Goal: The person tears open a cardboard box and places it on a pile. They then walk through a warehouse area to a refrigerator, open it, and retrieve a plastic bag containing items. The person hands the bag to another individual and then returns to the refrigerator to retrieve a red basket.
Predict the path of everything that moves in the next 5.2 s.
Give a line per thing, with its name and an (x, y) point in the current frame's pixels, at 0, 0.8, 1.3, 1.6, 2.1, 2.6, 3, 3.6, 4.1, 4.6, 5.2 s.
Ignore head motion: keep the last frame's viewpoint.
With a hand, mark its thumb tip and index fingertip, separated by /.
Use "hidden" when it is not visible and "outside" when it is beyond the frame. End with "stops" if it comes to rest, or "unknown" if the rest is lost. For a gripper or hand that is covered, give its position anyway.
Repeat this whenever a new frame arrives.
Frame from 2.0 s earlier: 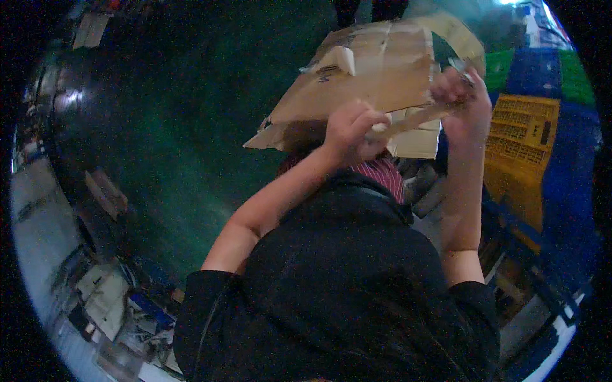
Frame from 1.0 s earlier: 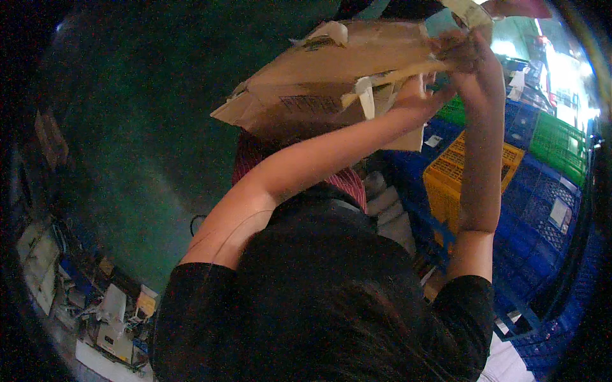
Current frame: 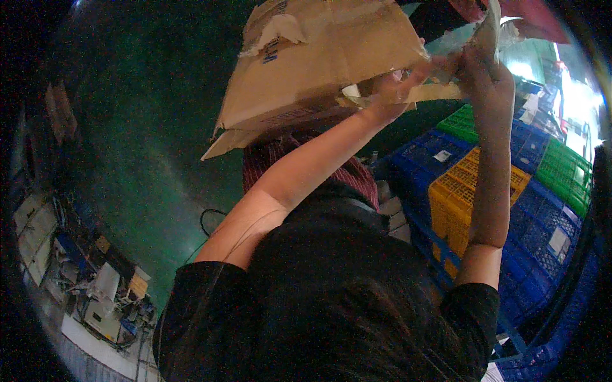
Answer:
large stretch film cardboard box: (316, 72) (332, 83) (306, 43) (269, 14) (232, 55) (268, 18) outside (274, 42) (300, 100) (294, 130) (325, 122)
strip of brown packing tape: (457, 81) (448, 77) (438, 20) (347, 46) (454, 175) (365, 80) (547, 48) (489, 71) (444, 173) (431, 195) (406, 194)
left hand: (430, 74)/(429, 61) (405, 133)/(402, 103) (403, 71)/(382, 49) (354, 85)/(341, 66) (78, 57)/(93, 53) unknown
right hand: (465, 49)/(453, 53) (445, 44)/(440, 50) outside (350, 85)/(354, 91) (449, 181)/(453, 176) (360, 80)/(352, 84) (518, 36)/(511, 35) (467, 74)/(458, 63) (453, 179)/(433, 169) (438, 206)/(427, 195) (427, 201)/(414, 189)

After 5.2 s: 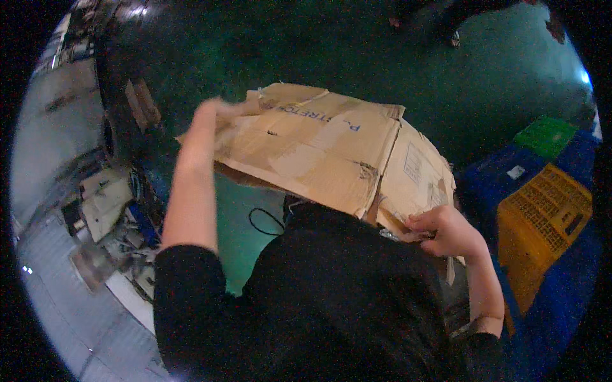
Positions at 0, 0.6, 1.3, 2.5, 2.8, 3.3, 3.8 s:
large stretch film cardboard box: (330, 153) (337, 141) (351, 269) hidden hidden hidden (64, 83)
strip of brown packing tape: (402, 233) (376, 225) (251, 260) (482, 361) hidden hidden hidden
left hand: (239, 102)/(235, 102) (229, 130)/(224, 140) (434, 381)/(465, 355) unknown
right hand: (425, 244)/(412, 229) (388, 209)/(374, 210) (240, 265)/(236, 256) (473, 365)/(456, 361) (543, 354)/(525, 361) (534, 327)/(522, 334) (59, 200)/(67, 208)

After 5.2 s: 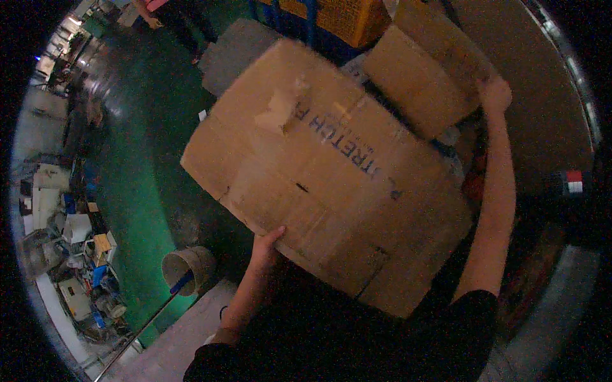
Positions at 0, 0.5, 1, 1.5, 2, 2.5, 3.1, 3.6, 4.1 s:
large stretch film cardboard box: (320, 177) (486, 161) (492, 158) (483, 132) (485, 132) (517, 193) (517, 193) hidden hidden
strip of brown packing tape: hidden hidden hidden (515, 159) (520, 157) (551, 217) (455, 203) (352, 150) (339, 158)
small open cardboard box: (430, 67) (520, 123) (544, 146) (523, 141) (526, 143) (547, 185) hidden hidden hidden
white paper scrap: hidden (409, 159) (409, 159) (409, 159) (409, 159) (409, 159) (409, 159) (409, 159) (337, 198)
white paper scrap: (203, 116) (203, 116) (203, 116) (203, 116) (203, 116) (203, 116) (203, 116) (203, 116) (327, 151)
left hand: (282, 229)/(276, 216) (452, 195)/(441, 184) (471, 166)/(466, 164) (467, 143)/(465, 145) (487, 154)/(481, 157) (476, 238)/(469, 235) (417, 257)/(409, 258) (368, 209)/(357, 214) (344, 201)/(342, 204)

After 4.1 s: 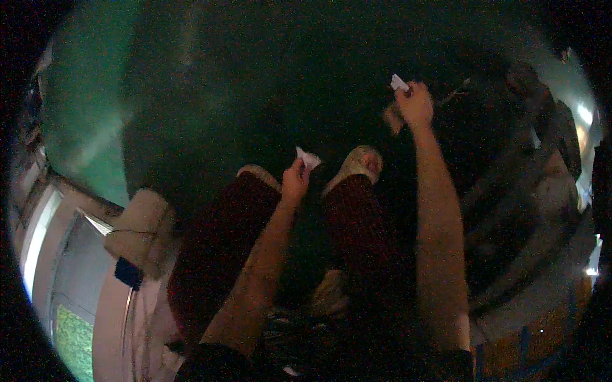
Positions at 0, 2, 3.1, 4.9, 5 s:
strip of brown packing tape: (395, 117) hidden (591, 229) (588, 225) (588, 225)
white paper scrap: (400, 84) hidden (593, 226) hidden hidden

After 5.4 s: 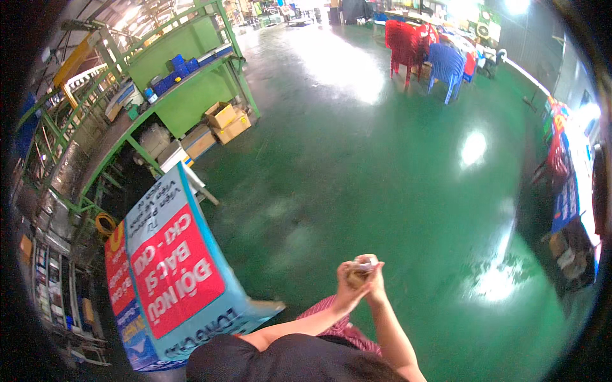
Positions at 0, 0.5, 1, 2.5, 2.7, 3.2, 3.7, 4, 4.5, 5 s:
strip of brown packing tape: (358, 276) (416, 120) (382, 62) (354, 16) (355, 14) (354, 11) (354, 9) (350, 8) (356, 6) (362, 5)
white paper scrap: (364, 265) (415, 115) (379, 59) hidden hidden hidden hidden hidden hidden hidden
left hand: (371, 286)/(351, 265) (413, 126)/(416, 127) (379, 61)/(384, 60) (352, 15)/(355, 17) (351, 13)/(355, 15) (350, 10)/(353, 14) (354, 9)/(355, 10) (350, 9)/(351, 9) (356, 6)/(357, 7) (362, 6)/(363, 7)
right hand: (378, 264)/(359, 262) (411, 116)/(420, 105) (381, 60)/(381, 59) (354, 14)/(352, 14) (354, 13)/(353, 12) (350, 11)/(351, 12) (353, 7)/(353, 8) (349, 7)/(349, 8) (356, 5)/(356, 5) (362, 4)/(363, 4)

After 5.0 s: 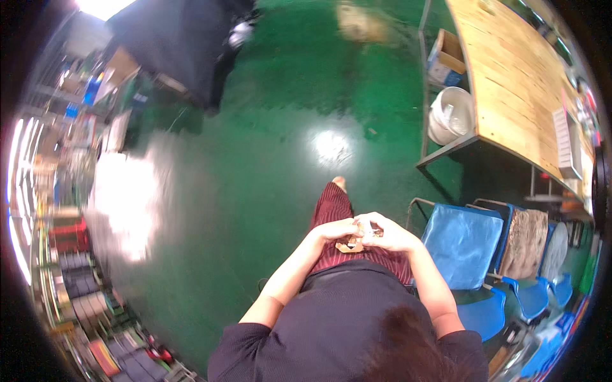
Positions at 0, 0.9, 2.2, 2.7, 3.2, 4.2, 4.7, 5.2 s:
left hand: (361, 232)/(364, 234) (342, 69)/(338, 71) (447, 364)/(448, 363) (420, 353)/(417, 348) (487, 352)/(482, 350) (569, 291)/(568, 288) (589, 252)/(589, 249) unknown
right hand: (364, 243)/(360, 221) (453, 117)/(457, 125) (340, 359)/(338, 358) outside outside (553, 337)/(551, 339) unknown

